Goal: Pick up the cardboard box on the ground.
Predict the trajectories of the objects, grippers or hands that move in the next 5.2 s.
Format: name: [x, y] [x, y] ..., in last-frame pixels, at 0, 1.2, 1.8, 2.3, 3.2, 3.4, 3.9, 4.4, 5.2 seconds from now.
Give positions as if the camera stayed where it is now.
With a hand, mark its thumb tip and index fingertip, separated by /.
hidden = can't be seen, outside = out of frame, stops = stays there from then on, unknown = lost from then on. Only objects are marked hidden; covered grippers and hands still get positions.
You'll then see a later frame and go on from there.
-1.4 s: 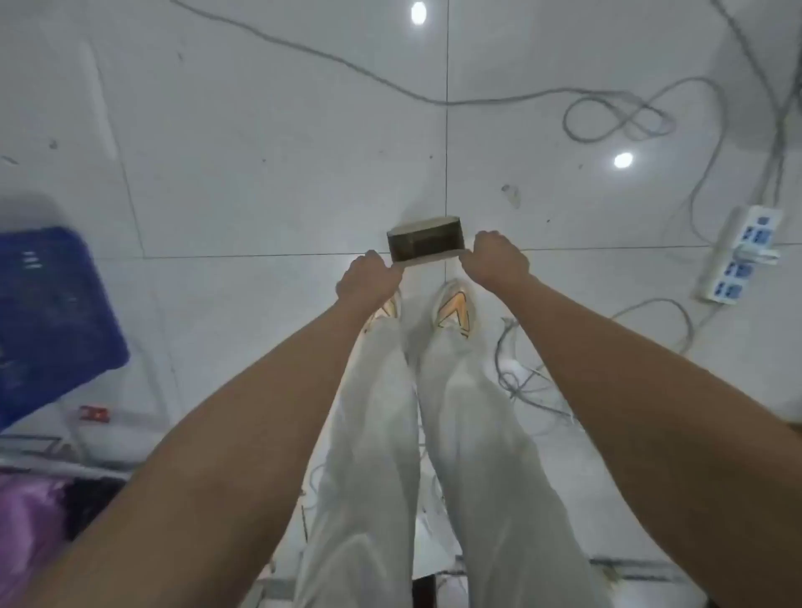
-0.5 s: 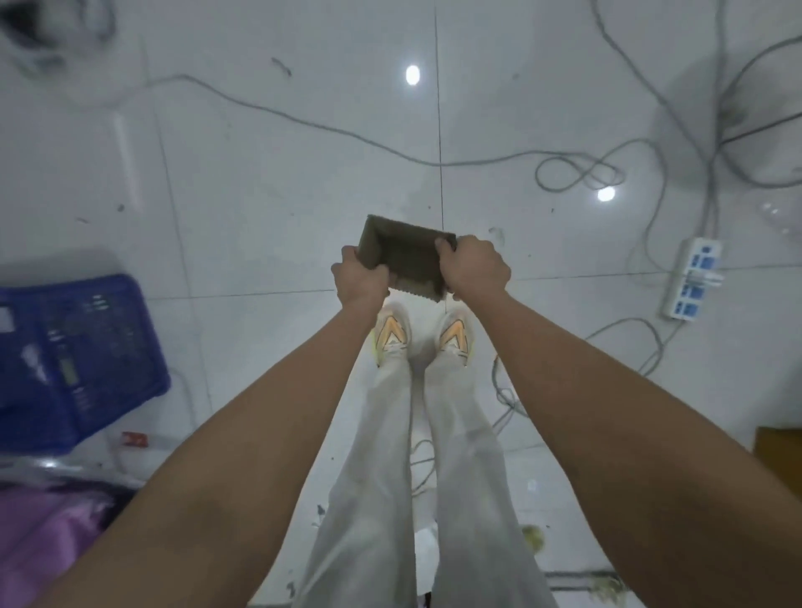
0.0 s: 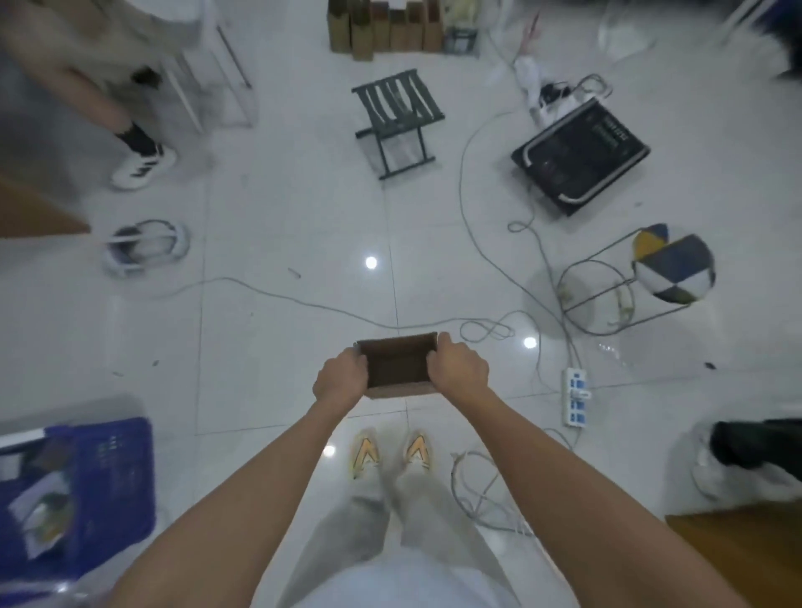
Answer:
small brown cardboard box: [399, 364] [362, 199] [349, 96] [336, 29] outside outside outside outside outside
left hand: [360, 354]/[358, 362] [321, 212]/[319, 224] [296, 104]/[300, 93] [294, 35]/[298, 38] outside outside outside outside outside
right hand: [438, 348]/[444, 347] [412, 201]/[415, 205] [401, 119]/[398, 120] [378, 39]/[377, 41] outside outside outside outside outside

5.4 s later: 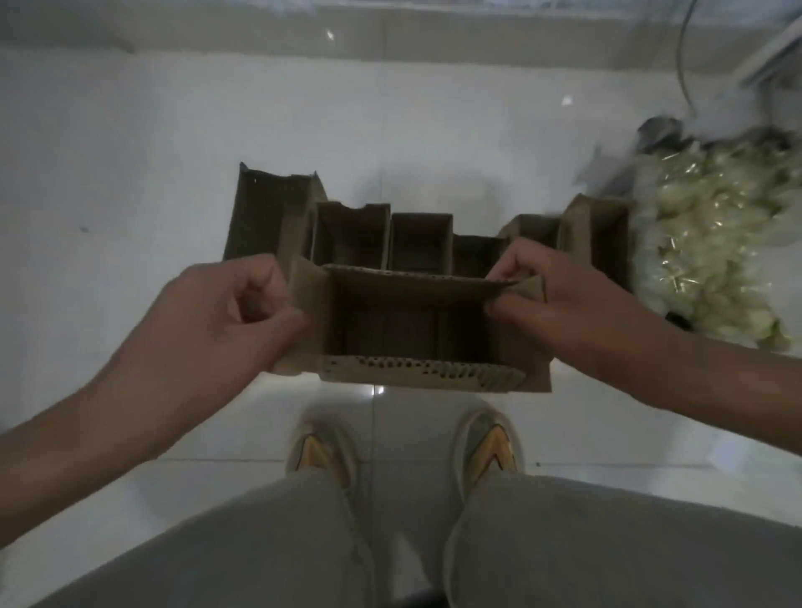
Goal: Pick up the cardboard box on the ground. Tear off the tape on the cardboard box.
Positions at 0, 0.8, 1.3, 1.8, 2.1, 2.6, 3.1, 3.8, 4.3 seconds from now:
small brown cardboard box: [411, 326] outside outside outside outside outside outside outside [403, 607]
left hand: [295, 321]/[284, 336] outside outside/[318, 596] outside/[252, 540] outside/[331, 591] outside/[322, 553] outside/[330, 550] outside/[320, 518] outside/[339, 520]

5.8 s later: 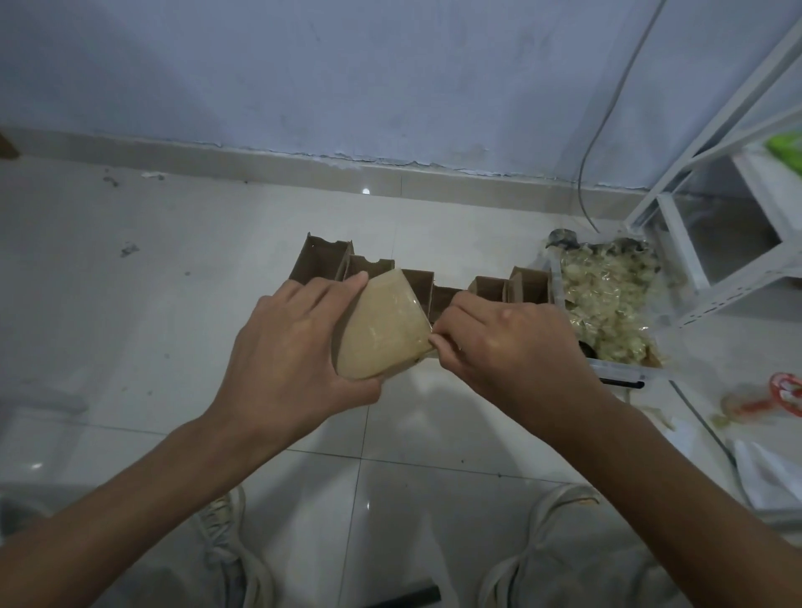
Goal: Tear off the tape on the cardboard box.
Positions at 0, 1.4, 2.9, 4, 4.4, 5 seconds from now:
small brown cardboard box: [381, 326] [380, 351] [383, 364] [360, 371] [349, 369] [346, 341]
left hand: [383, 384]/[360, 280] [373, 408]/[386, 301] [371, 415]/[395, 313] [353, 407]/[383, 311] [351, 400]/[370, 305] [341, 377]/[356, 279]
right hand: [435, 324]/[451, 334] [430, 324]/[414, 297] [429, 345]/[424, 344] [421, 341]/[418, 348] [397, 359]/[391, 362] [404, 334]/[396, 309]

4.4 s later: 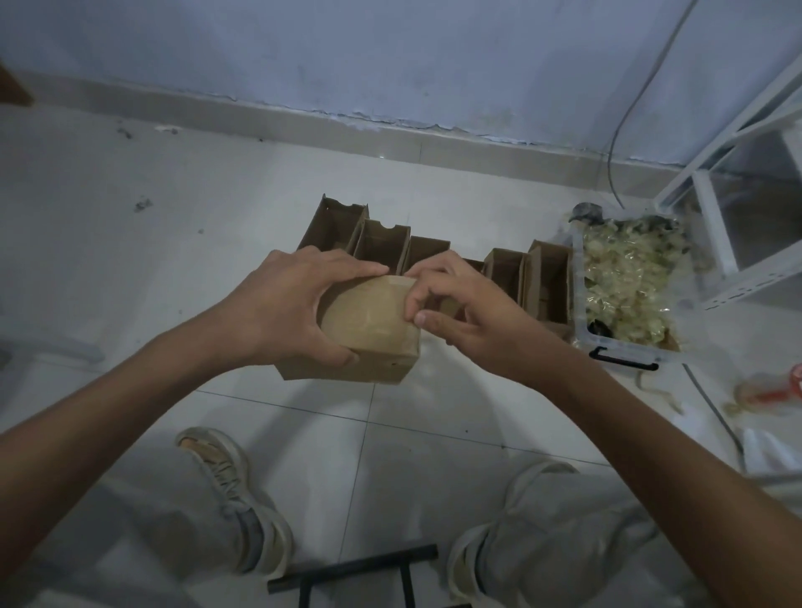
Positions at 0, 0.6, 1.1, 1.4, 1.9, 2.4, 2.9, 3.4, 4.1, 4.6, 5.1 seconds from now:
small brown cardboard box: [363, 328] [362, 300] [358, 287] [357, 296] [358, 289] [360, 290] [368, 310] [349, 337] [362, 376] [361, 379] [343, 379]
strip of clear packing tape: hidden hidden [404, 286] [418, 285] [410, 281] [408, 285] [411, 309] [406, 289] [409, 280] [400, 285] [391, 288]
left hand: [364, 359]/[387, 265] [355, 335]/[374, 237] [338, 333]/[356, 232] [346, 331]/[360, 231] [345, 335]/[353, 235] [345, 335]/[344, 240] [359, 355]/[357, 259] [361, 338]/[355, 252] [347, 315]/[369, 301] [355, 316]/[358, 317] [348, 314]/[348, 312]
right hand: [413, 322]/[406, 324] [421, 295]/[414, 270] [401, 306]/[416, 333] [426, 295]/[441, 325] [412, 302]/[411, 303] [405, 311]/[419, 315] [418, 339]/[417, 337] [412, 316]/[407, 312] [427, 289]/[412, 262] [409, 277]/[394, 262] [400, 276]/[385, 272]

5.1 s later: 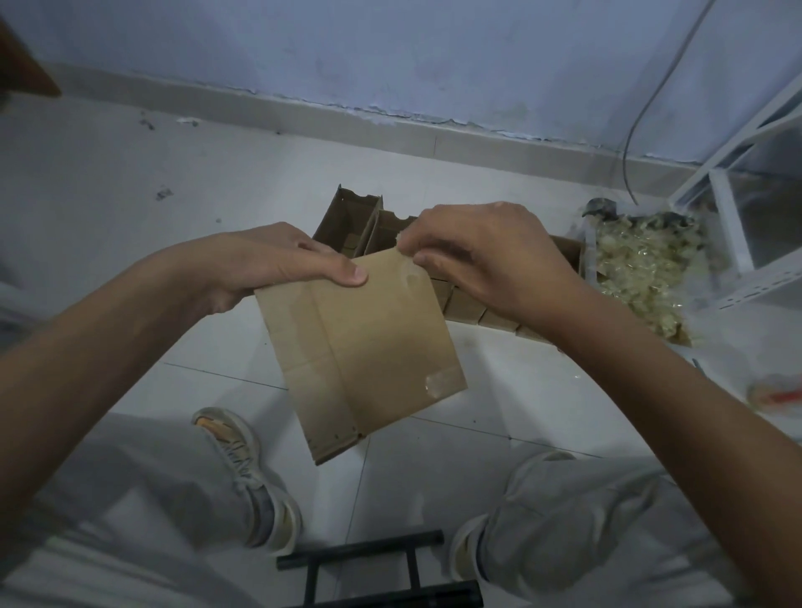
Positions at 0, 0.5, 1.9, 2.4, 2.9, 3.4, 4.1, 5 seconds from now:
small brown cardboard box: [361, 349] [319, 305] [378, 167] [387, 193] [392, 217] [395, 217] [390, 231] [380, 229]
strip of clear packing tape: [409, 263] [398, 231] [448, 182] [452, 210] [456, 233] [466, 226] [456, 244] [447, 240]
left hand: [368, 283]/[366, 287] [342, 237]/[331, 250] [365, 224]/[383, 115] [362, 246]/[381, 128] [361, 264]/[384, 159] [365, 265]/[382, 152] [365, 276]/[383, 173] [372, 286]/[378, 169]
right hand: [417, 252]/[403, 249] [424, 227]/[417, 226] [436, 158]/[450, 158] [431, 174]/[451, 161] [454, 162]/[464, 175] [457, 158]/[455, 163] [435, 159]/[448, 175] [417, 169]/[417, 184]

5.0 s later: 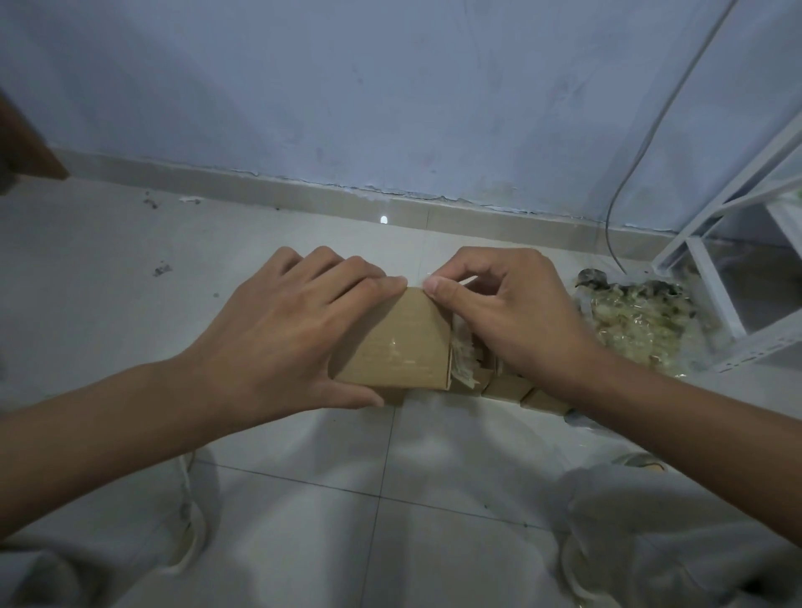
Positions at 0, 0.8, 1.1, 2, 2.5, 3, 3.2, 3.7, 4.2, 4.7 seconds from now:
small brown cardboard box: [395, 341] [363, 326] [367, 308] [369, 272] [375, 270] [392, 360] [354, 404] [364, 385] [366, 396] [374, 393]
strip of clear packing tape: [462, 351] [429, 323] [432, 315] [435, 324] [439, 321] [438, 315] [408, 338] [440, 329] [437, 326] [449, 349]
left hand: [388, 400]/[391, 282] [397, 350]/[361, 259] [396, 340]/[373, 257] [391, 334]/[369, 248] [386, 334]/[366, 248] [412, 382]/[386, 295] [420, 388]/[396, 261] [396, 401]/[391, 312] [400, 386]/[397, 310] [396, 409]/[401, 319]
right hand: [430, 282]/[430, 297] [426, 309]/[421, 319] [429, 303]/[427, 312] [410, 329]/[431, 323] [438, 309]/[443, 319] [446, 302]/[457, 313] [416, 329]/[427, 333] [455, 310]/[453, 322] [422, 357]/[433, 339] [443, 342]/[454, 367]

